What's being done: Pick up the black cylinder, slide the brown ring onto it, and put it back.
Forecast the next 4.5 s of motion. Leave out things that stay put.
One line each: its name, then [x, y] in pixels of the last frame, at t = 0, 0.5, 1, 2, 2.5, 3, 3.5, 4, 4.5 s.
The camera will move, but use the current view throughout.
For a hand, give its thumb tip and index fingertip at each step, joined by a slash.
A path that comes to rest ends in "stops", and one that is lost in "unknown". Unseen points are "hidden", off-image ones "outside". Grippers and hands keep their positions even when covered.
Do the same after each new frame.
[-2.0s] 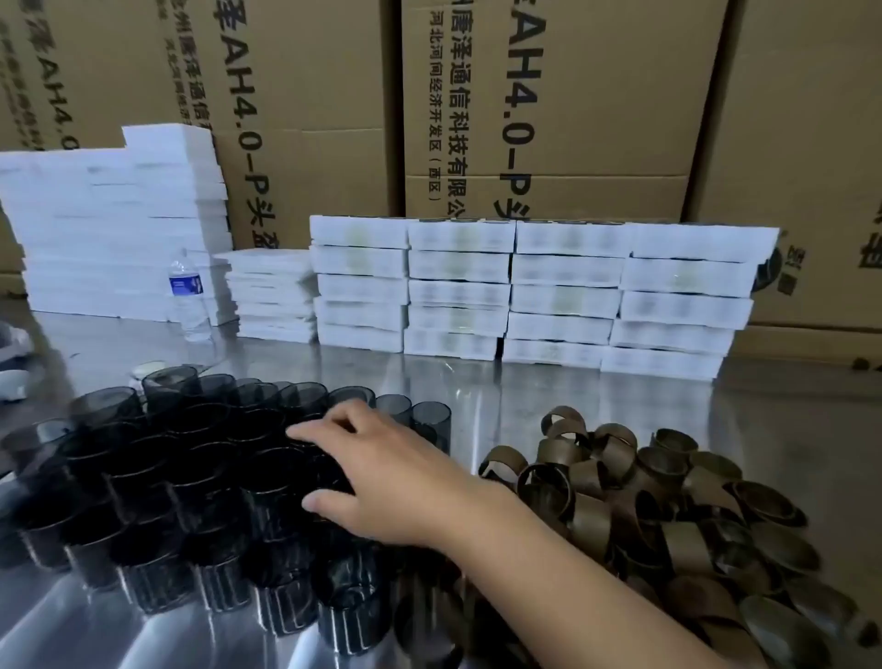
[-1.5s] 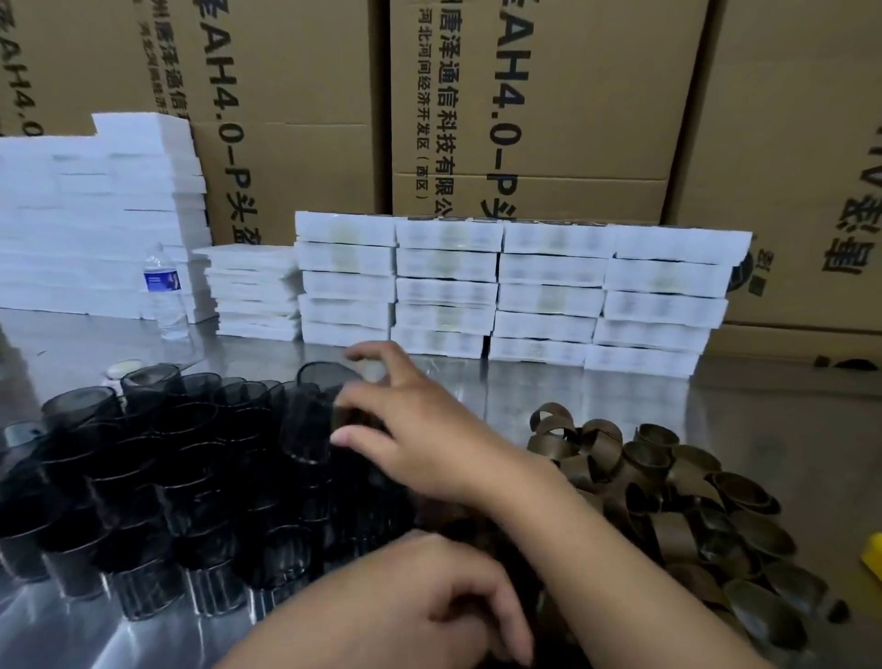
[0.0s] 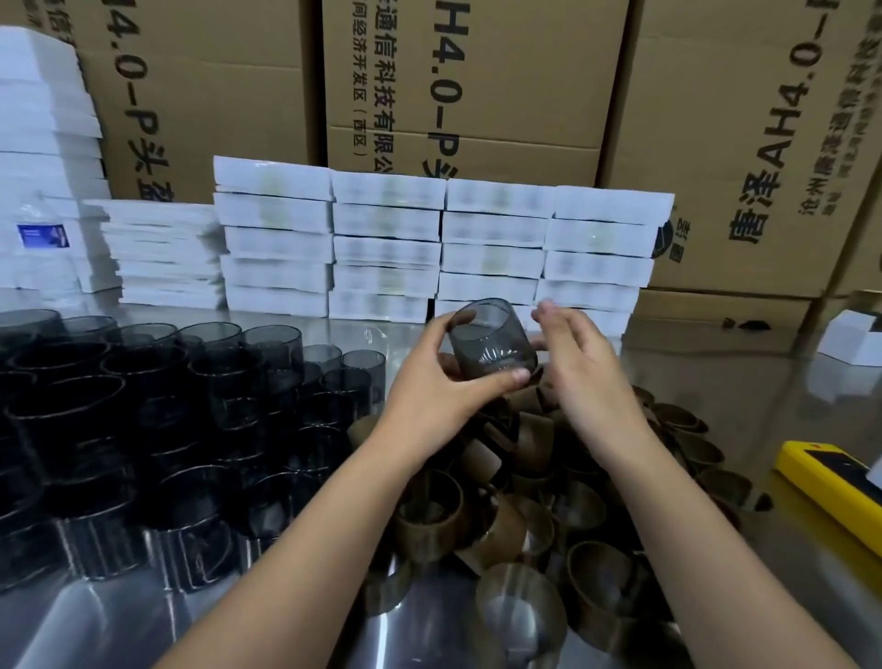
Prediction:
smoky black glass cylinder: [491, 341] [413, 317] [434, 345] [466, 367] [481, 370] [459, 345] [471, 350] [483, 365] [467, 347]
brown split ring: hidden [532, 404] [524, 349] [505, 368] [497, 373] [469, 345] [478, 347] [484, 365] [476, 346]
left hand: [527, 376]/[481, 311] [425, 292]/[429, 313] [442, 314]/[435, 317] [456, 313]/[477, 327] [498, 345]/[495, 342] [461, 317]/[453, 319] [474, 331]/[474, 334] [486, 335]/[487, 343] [462, 317]/[473, 328]
right hand: [538, 296]/[522, 319] [509, 417]/[531, 408] [546, 317]/[526, 302] [523, 339]/[519, 332] [508, 338]/[509, 319] [479, 346]/[467, 343] [508, 330]/[476, 334] [513, 333]/[487, 349] [479, 354]/[463, 339]

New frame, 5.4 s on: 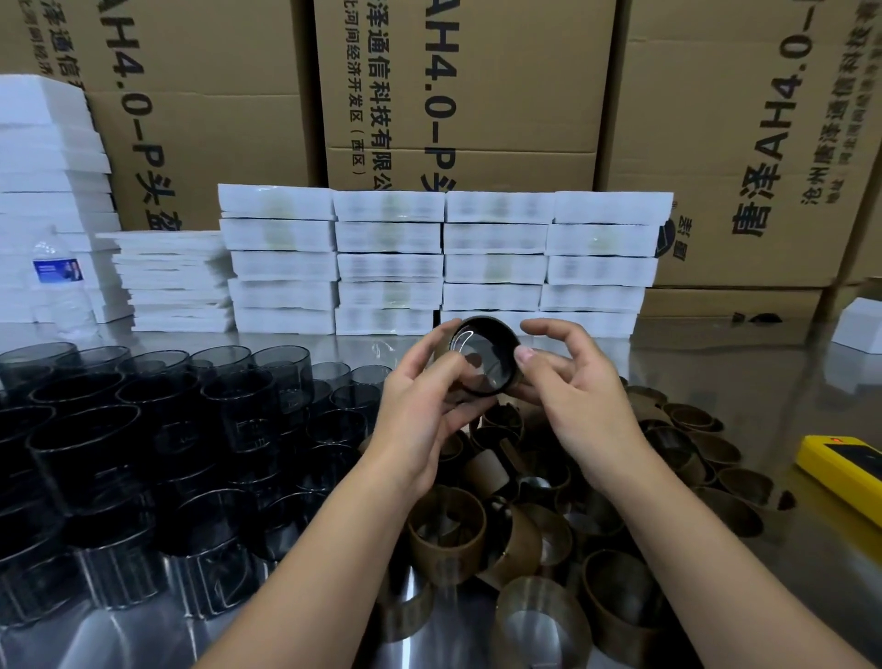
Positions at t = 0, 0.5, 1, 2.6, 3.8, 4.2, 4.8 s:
smoky black glass cylinder: [481, 356] [475, 348] [478, 359] [515, 347] stops
smoky black glass cylinder: [241, 407] [241, 407] [241, 407] [241, 407] [241, 407] [254, 405] [372, 258]
brown split ring: [487, 359] [476, 354] [478, 374] [515, 356] [511, 348] stops
left hand: [472, 369]/[474, 333] [424, 310]/[477, 329] [431, 323]/[478, 344] [453, 336]/[467, 334] unknown
right hand: [513, 352]/[512, 332] [525, 330]/[487, 347] [517, 338]/[489, 351] [523, 356]/[514, 349] [313, 382]/[278, 344] [280, 396]/[267, 381] [396, 273]/[395, 271]

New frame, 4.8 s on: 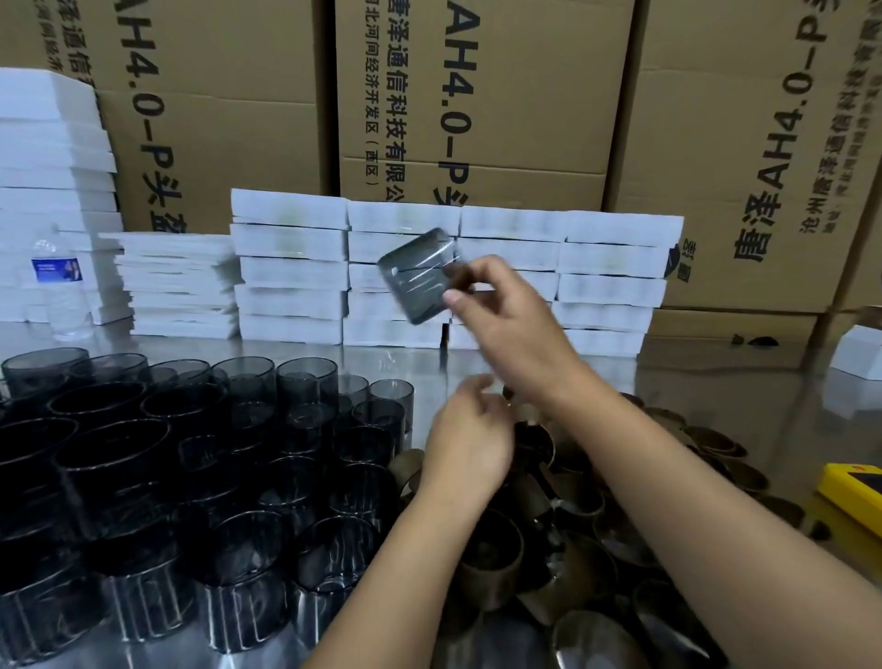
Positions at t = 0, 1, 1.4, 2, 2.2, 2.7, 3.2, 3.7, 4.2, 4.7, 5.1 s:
smoky black glass cylinder: [422, 276] [421, 345] [434, 343] [477, 365] [470, 369] [512, 389] [512, 385] [522, 388] [542, 389] [552, 395] [544, 395]
brown split ring: hidden [519, 390] [509, 347] [588, 342] [594, 370] [565, 377] [552, 380] [537, 387] [542, 392] [551, 409] [541, 417]
left hand: [486, 380]/[501, 379] [430, 320]/[422, 346] [444, 321]/[439, 341] [475, 330]/[483, 355] [490, 345]/[476, 360] [503, 337]/[513, 351] [539, 369]/[504, 345] [544, 388]/[514, 350] [533, 352]/[553, 363] [522, 342]/[556, 379] [507, 344]/[552, 384]
right hand: [441, 291]/[444, 289] [489, 370]/[503, 397] [496, 357]/[516, 371] [577, 310]/[570, 350] [573, 360]/[587, 369] [541, 404]/[609, 351] [532, 402]/[564, 351] [561, 387]/[565, 371] [591, 363]/[527, 365] [605, 355]/[532, 374] [594, 360]/[533, 378]

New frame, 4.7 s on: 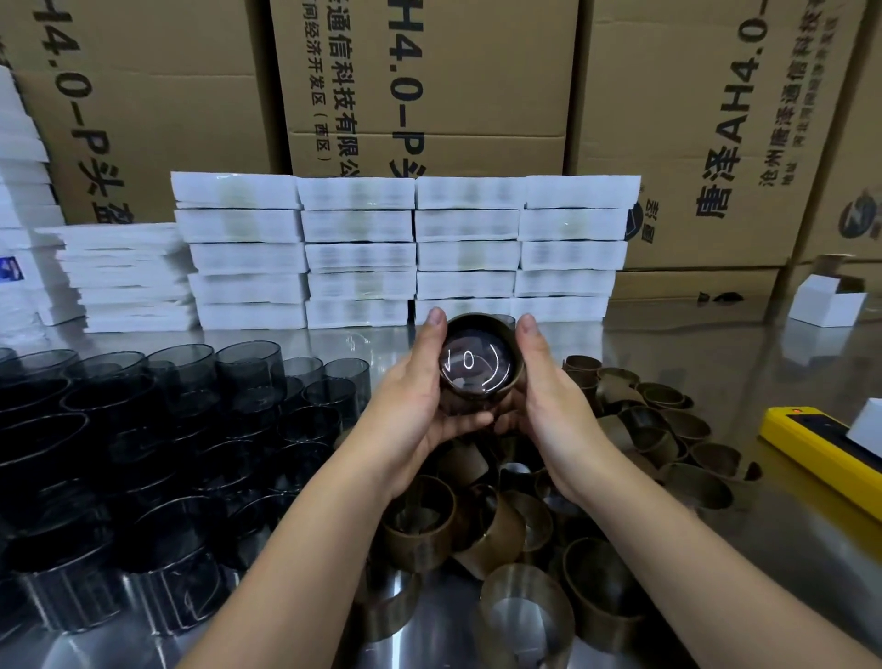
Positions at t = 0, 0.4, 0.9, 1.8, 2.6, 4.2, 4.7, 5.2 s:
smoky black glass cylinder: [480, 359] [474, 360] [472, 362] [468, 363] [463, 319] hidden [463, 319] [463, 319]
smoky black glass cylinder: [259, 538] [259, 538] [259, 538] [259, 538] [259, 538] [259, 538] [322, 414] [381, 296]
brown split ring: [481, 372] [474, 382] [472, 384] [468, 386] [463, 325] hidden [462, 328] [462, 328]
left hand: [444, 307]/[491, 343] [435, 311]/[485, 348] [430, 315]/[478, 349] [425, 317]/[473, 347] [383, 352]/[400, 336] [409, 362]/[422, 354] [477, 371]/[494, 368] [453, 364]/[475, 380]
right hand: [524, 314]/[467, 340] [517, 320]/[471, 344] [508, 329]/[473, 347] [504, 326]/[459, 360] [467, 326]/[457, 297] [268, 324]/[267, 332] unknown

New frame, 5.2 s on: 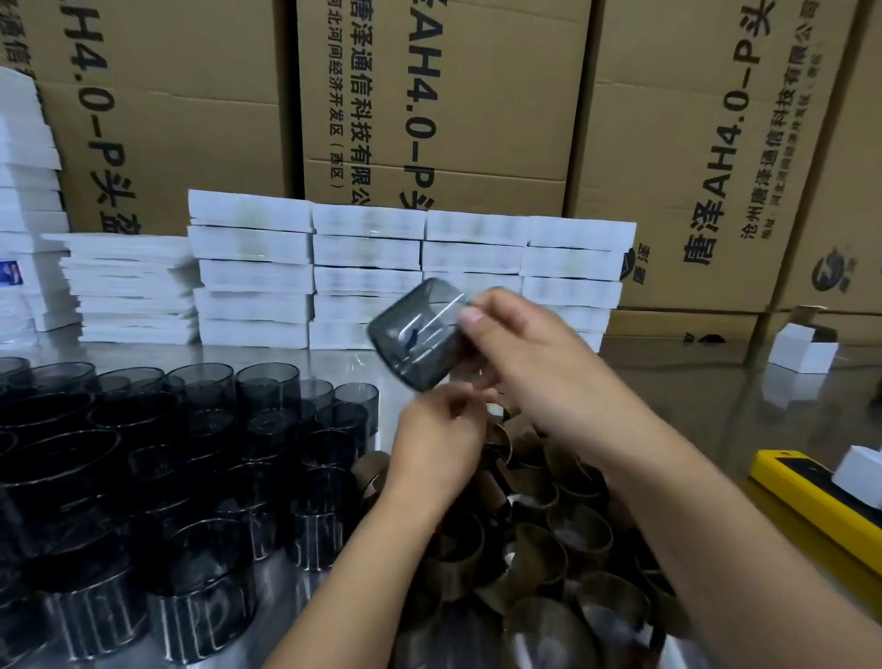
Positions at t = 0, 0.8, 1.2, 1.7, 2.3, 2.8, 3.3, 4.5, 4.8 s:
smoky black glass cylinder: [422, 332] [447, 376] [409, 364] [402, 371] [471, 393] [468, 391] [472, 388] [501, 397] [505, 402]
brown split ring: [452, 555] [452, 555] [444, 550] [503, 389] [511, 390] [498, 391] [487, 390] [502, 401] [505, 406]
left hand: [472, 397]/[498, 414] [462, 354]/[467, 363] [414, 338]/[423, 347] [395, 341]/[410, 348] [474, 344]/[469, 365] [496, 386]/[463, 359] [494, 387]/[457, 350] [481, 358]/[513, 376] [477, 355]/[509, 382]
right hand: [454, 304]/[452, 332] [506, 384]/[505, 398] [443, 581]/[441, 556] [533, 375]/[528, 376] [526, 387]/[518, 363] [515, 398]/[508, 364] [502, 396]/[499, 371] [544, 358]/[488, 376] [550, 353]/[489, 379]

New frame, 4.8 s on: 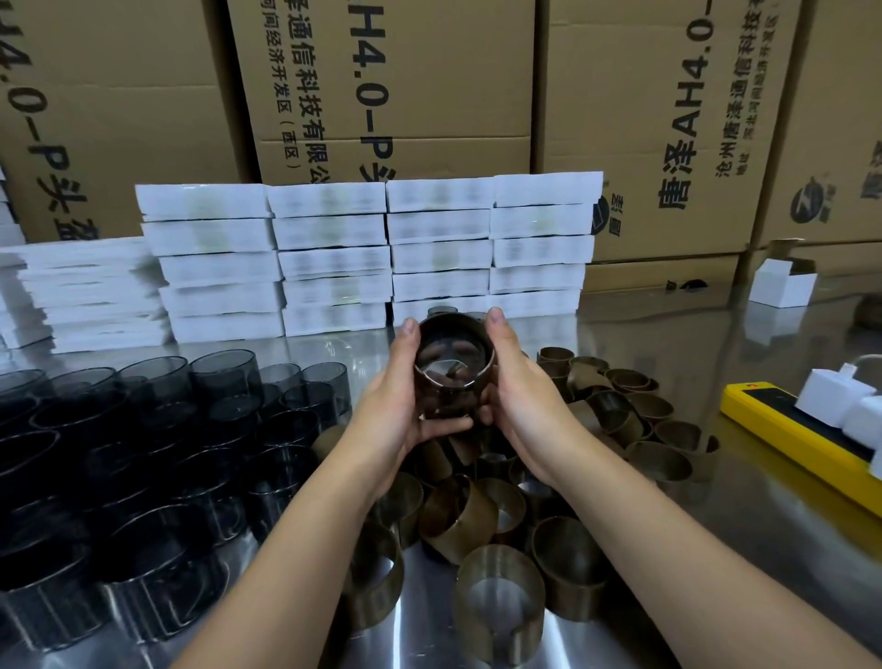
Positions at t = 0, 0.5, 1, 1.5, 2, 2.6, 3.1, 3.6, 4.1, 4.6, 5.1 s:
smoky black glass cylinder: [452, 361] [450, 364] [448, 363] [447, 359] [448, 360] [435, 354] [455, 328] [407, 334] [403, 358] [388, 353] [388, 353]
smoky black glass cylinder: [225, 382] [225, 382] [225, 382] [225, 382] [225, 382] [225, 382] [225, 382] [225, 382] [225, 382] [225, 382] [332, 292]
brown split ring: [452, 366] [450, 376] [448, 380] [447, 378] [449, 382] [452, 363] [468, 329] [403, 340] [396, 349] [390, 358] [390, 358]
left hand: [413, 316]/[460, 341] [396, 324]/[455, 353] [389, 327]/[457, 346] [389, 323]/[462, 350] [393, 324]/[453, 353] [374, 318]/[420, 345] [378, 348]/[402, 345] [415, 428]/[437, 434] [448, 463]/[469, 452] [440, 470]/[450, 464] [416, 410]/[408, 395]
right hand: [485, 305]/[437, 341] [483, 314]/[444, 368] [482, 323]/[443, 370] [478, 323]/[436, 357] [477, 320]/[433, 349] [460, 320]/[447, 319] [473, 313]/[473, 315] [438, 331]/[417, 329] [428, 353]/[428, 357] [245, 402]/[214, 354] [355, 293]/[357, 301]

